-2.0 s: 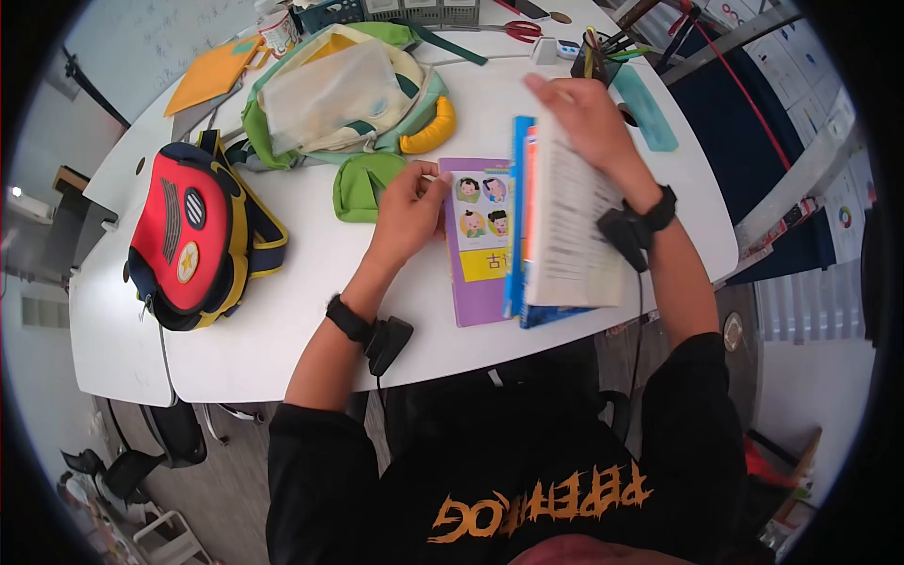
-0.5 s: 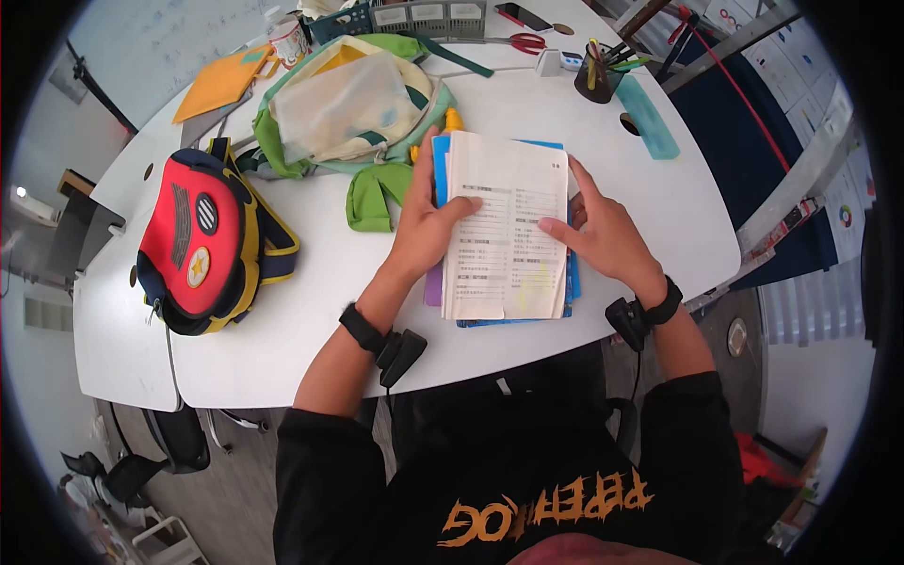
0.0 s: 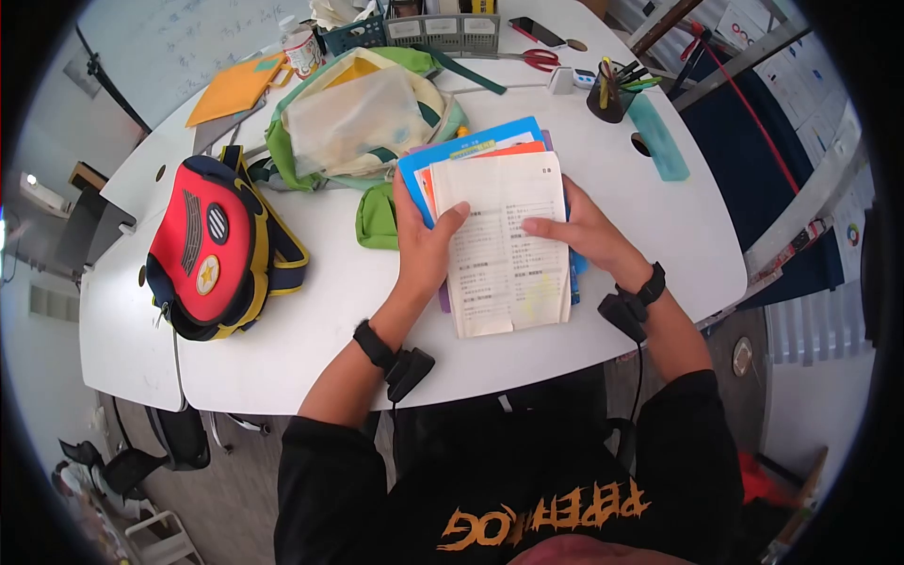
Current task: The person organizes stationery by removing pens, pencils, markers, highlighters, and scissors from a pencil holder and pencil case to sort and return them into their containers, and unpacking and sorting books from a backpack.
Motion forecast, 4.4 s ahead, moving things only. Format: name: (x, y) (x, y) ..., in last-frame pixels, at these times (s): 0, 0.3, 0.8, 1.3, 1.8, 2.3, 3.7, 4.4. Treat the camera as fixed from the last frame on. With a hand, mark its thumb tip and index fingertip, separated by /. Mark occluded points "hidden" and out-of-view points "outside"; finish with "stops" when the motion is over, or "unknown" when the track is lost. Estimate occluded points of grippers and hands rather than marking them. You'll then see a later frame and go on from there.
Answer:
stack of books: (497, 233) (507, 228) (520, 233) (541, 218) (621, 139) (593, 146) (519, 227) (523, 220)
translucent plastic folder: (356, 117) (356, 117) (345, 115) (367, 129) (442, 146) (453, 187) (442, 185) (520, 216)
left hand: (461, 207)/(420, 154) (426, 180)/(415, 154) (446, 139)/(416, 124) (427, 166)/(391, 150) (405, 183)/(407, 163) (410, 200)/(417, 216) (395, 207)/(433, 190) (456, 221)/(454, 195)
right hand: (523, 224)/(527, 179) (534, 219)/(532, 177) (540, 219)/(541, 181) (571, 203)/(560, 158) (660, 150)/(622, 134) (644, 139)/(614, 131) (567, 186)/(589, 163) (566, 186)/(583, 213)

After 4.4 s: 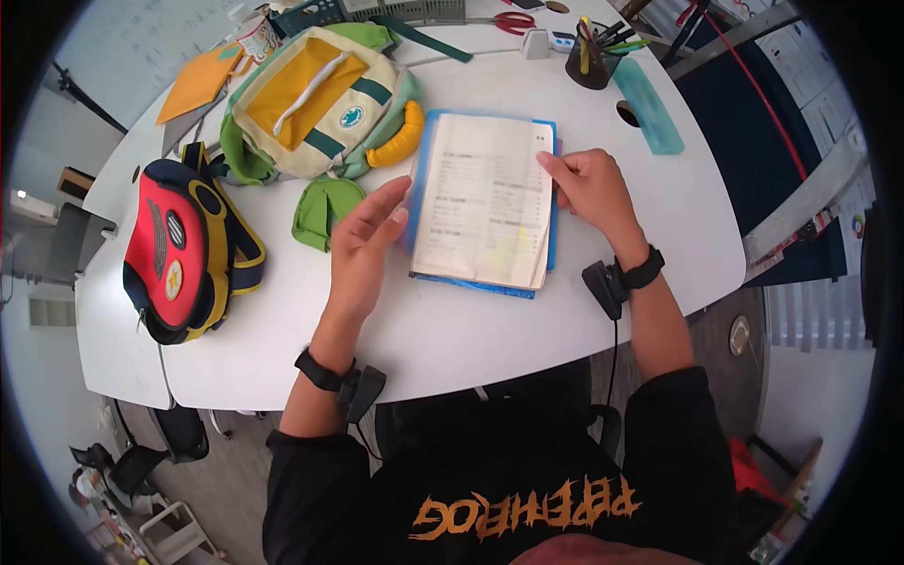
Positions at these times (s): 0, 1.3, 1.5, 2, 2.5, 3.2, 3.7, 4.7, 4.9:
stack of books: (487, 202) (456, 189) (470, 175) (470, 177) (461, 190) (330, 164) (359, 181) hidden hidden
translucent plastic folder: (483, 198) (453, 190) (468, 178) (467, 177) (458, 190) (327, 166) (356, 182) hidden hidden
green and cream backpack: (318, 106) (318, 106) (318, 106) (309, 117) (302, 116) (286, 115) (287, 116) (316, 126) (316, 126)
left hand: (403, 211)/(404, 180) (407, 219)/(386, 176) (362, 202)/(338, 175) (374, 220)/(351, 184) (334, 200)/(284, 150) (272, 202)/(235, 171) (263, 203)/(245, 176) (411, 238)/(384, 176) (405, 230)/(377, 168)
right hand: (536, 163)/(558, 192) (505, 210)/(491, 171) (514, 199)/(501, 162) (520, 190)/(500, 165) (518, 201)/(489, 180) (337, 134)/(343, 141) (357, 142)/(357, 146) (593, 64)/(648, 55) (581, 66)/(625, 48)

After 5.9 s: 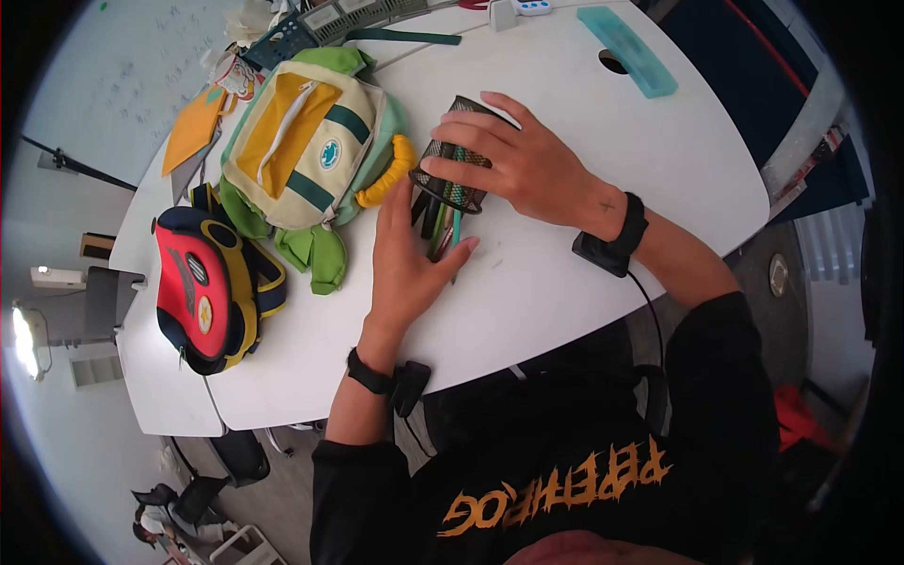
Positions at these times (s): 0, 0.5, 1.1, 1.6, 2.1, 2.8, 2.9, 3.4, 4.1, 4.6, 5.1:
black mesh pen holder: (463, 153) (512, 92) (485, 130) (493, 106) (532, 74) (528, 75) (528, 75) (528, 75) (524, 77) (480, 112) (480, 112)
yellow highlighter: hidden (473, 177) (453, 180) (453, 180) (458, 185) (445, 200) (438, 193) (459, 195) (447, 178) (445, 208) (448, 220)
thick black marker: hidden hidden hidden (424, 188) (432, 207) (416, 204) (410, 198) (428, 221) (416, 216) (410, 234) (411, 242)
teal pencil: (456, 223) (450, 181) (427, 196) (452, 208) (446, 216) hidden hidden hidden hidden hidden (450, 201)
pink pencil: hidden (461, 162) (462, 184) (462, 201) (458, 216) (438, 181) (433, 172) (447, 175) (456, 154) (460, 170) (516, 157)
plain wooden pencil: hidden (505, 99) (475, 182) (471, 195) (467, 213) (477, 185) (478, 180) (487, 157) (541, 64) (481, 117) (481, 117)
plain wooden pencil: hidden (471, 200) (454, 201) hidden hidden hidden hidden (457, 175) (465, 174) (471, 173) (500, 163)
left hand: (464, 239)/(411, 175) (446, 235)/(428, 188) (435, 225)/(408, 182) (463, 235)/(414, 178) (444, 244)/(422, 198) (428, 247)/(405, 220) (425, 243)/(402, 216) (438, 239)/(415, 218) (436, 233)/(409, 208) (448, 241)/(416, 212) (446, 236)/(426, 216)
right hand: (485, 160)/(438, 164) (542, 107)/(504, 68) (524, 138)/(466, 124) (525, 123)/(471, 105) (527, 107)/(551, 54) (538, 107)/(536, 93) (508, 150)/(504, 135) (497, 156)/(485, 152) (558, 66)/(552, 55) (510, 175)/(505, 158) (533, 148)/(522, 138)

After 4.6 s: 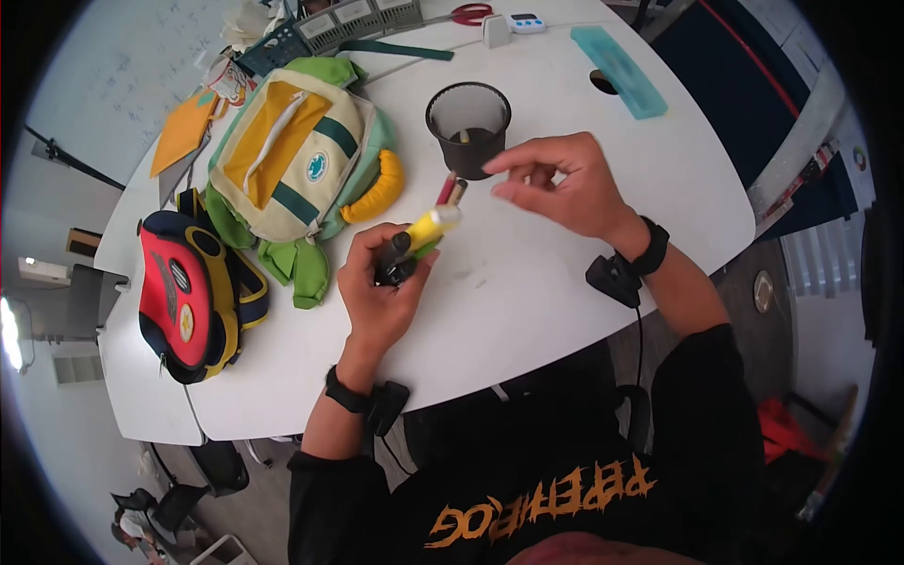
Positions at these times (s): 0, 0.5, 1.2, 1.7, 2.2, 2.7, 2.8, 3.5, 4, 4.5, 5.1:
yellow highlighter: (429, 226) (432, 238) (443, 235) (434, 230) (518, 127) (472, 132) stops
thick black marker: (394, 251) (394, 260) (405, 261) (392, 261) (423, 239) (415, 236) (415, 238) (436, 249) (450, 238) (476, 185) (494, 167)
slim black pen: hidden hidden hidden hidden (409, 267) (402, 264) (400, 267) (420, 274) (419, 270) (395, 260) (365, 253)
green pencil: (424, 249) (432, 249) (444, 251) (432, 248) (440, 247) (428, 243) (427, 246) (450, 255) (452, 237) (454, 218) (474, 200)
teal pencil: hidden (435, 220) hidden hidden hidden hidden hidden hidden hidden (458, 222) (488, 207)
pink pencil: (446, 189) (504, 179) (506, 120) (449, 139) (449, 139) (449, 139) (449, 139) (449, 139) hidden hidden hidden
plain wooden pencil: (458, 192) (487, 184) (513, 105) (472, 137) hidden hidden hidden hidden hidden hidden hidden
left hand: (431, 259)/(401, 230) (430, 255)/(411, 234) (433, 255)/(413, 235) (428, 255)/(406, 234) (426, 256)/(409, 224) (424, 248)/(409, 232) (425, 250)/(408, 234) (451, 267)/(438, 237) (453, 264)/(431, 224) (417, 263)/(404, 242) (336, 224)/(333, 217)
right hand: (496, 196)/(492, 178) (521, 170)/(510, 159) (542, 116)/(535, 90) (510, 179)/(508, 156) (574, 113)/(563, 100) (534, 127)/(533, 101) (530, 143)/(532, 130) (465, 265)/(446, 232) (461, 253)/(448, 229) (485, 183)/(480, 168) (509, 145)/(499, 144)

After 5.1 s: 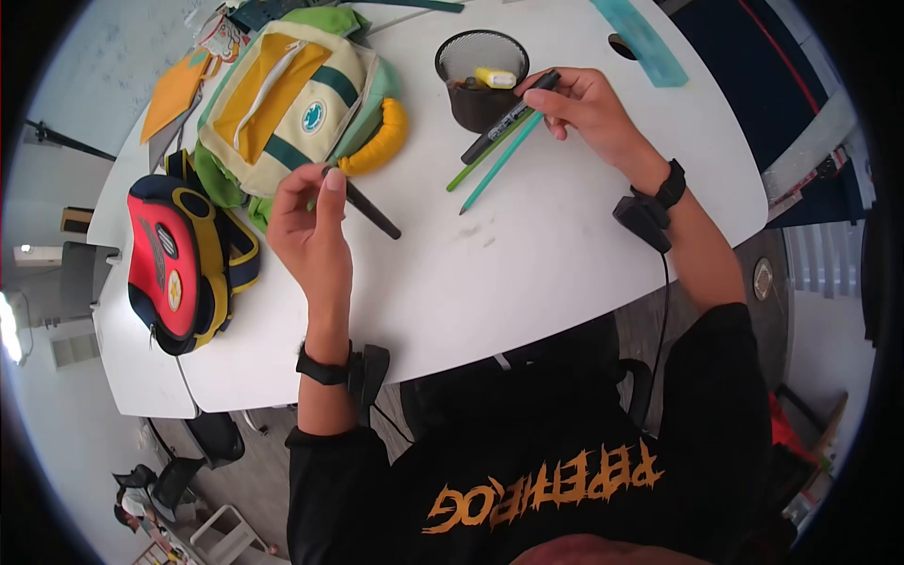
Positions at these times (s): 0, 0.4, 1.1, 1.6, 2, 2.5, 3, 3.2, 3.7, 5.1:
black mesh pen holder: (482, 79) (477, 76) (466, 74) (437, 107) stops
thick black marker: (508, 119) (512, 103) (507, 97) (481, 151) (489, 147) (521, 77) (554, 38) (548, 63) (540, 79) (475, 184)
slim black pen: (364, 205) (353, 145) (377, 121) (389, 118) (398, 106) (398, 106) (398, 106) (398, 106) (398, 106) hidden
green pencil: (486, 153) (487, 145) (486, 137) (463, 194) (459, 207) (472, 146) (404, 161) (382, 157) (393, 125) (402, 102)
teal pencil: (501, 161) (500, 148) (495, 140) (498, 206) (486, 189) (499, 131) (517, 57) (513, 80) (458, 92) (489, 73)
left hand: (332, 175)/(329, 167) (283, 187)/(287, 182) (322, 182)/(313, 169) (327, 184)/(315, 157) (426, 197)/(421, 171) (439, 212)/(432, 197) (362, 205)/(348, 188) (353, 211)/(330, 189) (408, 219)/(337, 144) (446, 219)/(384, 129)
right hand: (527, 96)/(515, 96) (528, 82)/(515, 84) (524, 73)/(501, 62) (501, 130)/(479, 131) (507, 117)/(487, 127) (560, 55)/(519, 58) (592, 50)/(574, 28) (571, 78)/(556, 43) (554, 100)/(547, 56) (480, 188)/(463, 168)

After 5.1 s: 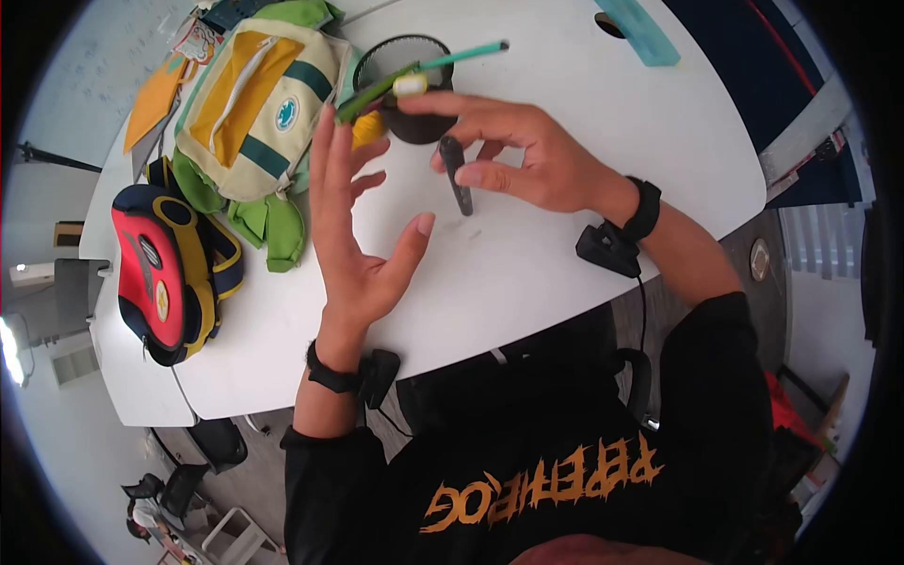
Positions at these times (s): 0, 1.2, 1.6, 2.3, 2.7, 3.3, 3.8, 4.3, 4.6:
black mesh pen holder: (408, 88) (408, 88) (408, 88) (408, 88) (461, 78) outside stops
teal plastic pencil case: (640, 28) (640, 28) (640, 28) (640, 28) (640, 28) outside outside outside (452, 76)
thick black marker: (456, 174) (487, 110) (487, 77) (413, 90) (413, 90) hidden hidden hidden hidden
green pencil: (377, 92) (357, 94) (369, 97) (369, 97) (369, 97) hidden hidden hidden hidden
teal pencil: (463, 55) (450, 69) (451, 59) (451, 59) (451, 59) (451, 59) (451, 59) hidden hidden
left hand: (425, 214)/(351, 122) (411, 208)/(307, 120) (411, 203)/(334, 113) (450, 224)/(413, 125) (455, 230)/(438, 140) (437, 220)/(422, 150) (426, 215)/(416, 157) (404, 192)/(363, 133) (403, 190)/(338, 119)
right hand: (460, 179)/(441, 158) (489, 122)/(473, 85) (499, 69)/(480, 36) (471, 98)/(465, 13) (454, 136)/(466, 46) (619, 16)/outside (652, 1)/outside (556, 62)/outside (498, 118)/(476, 74)

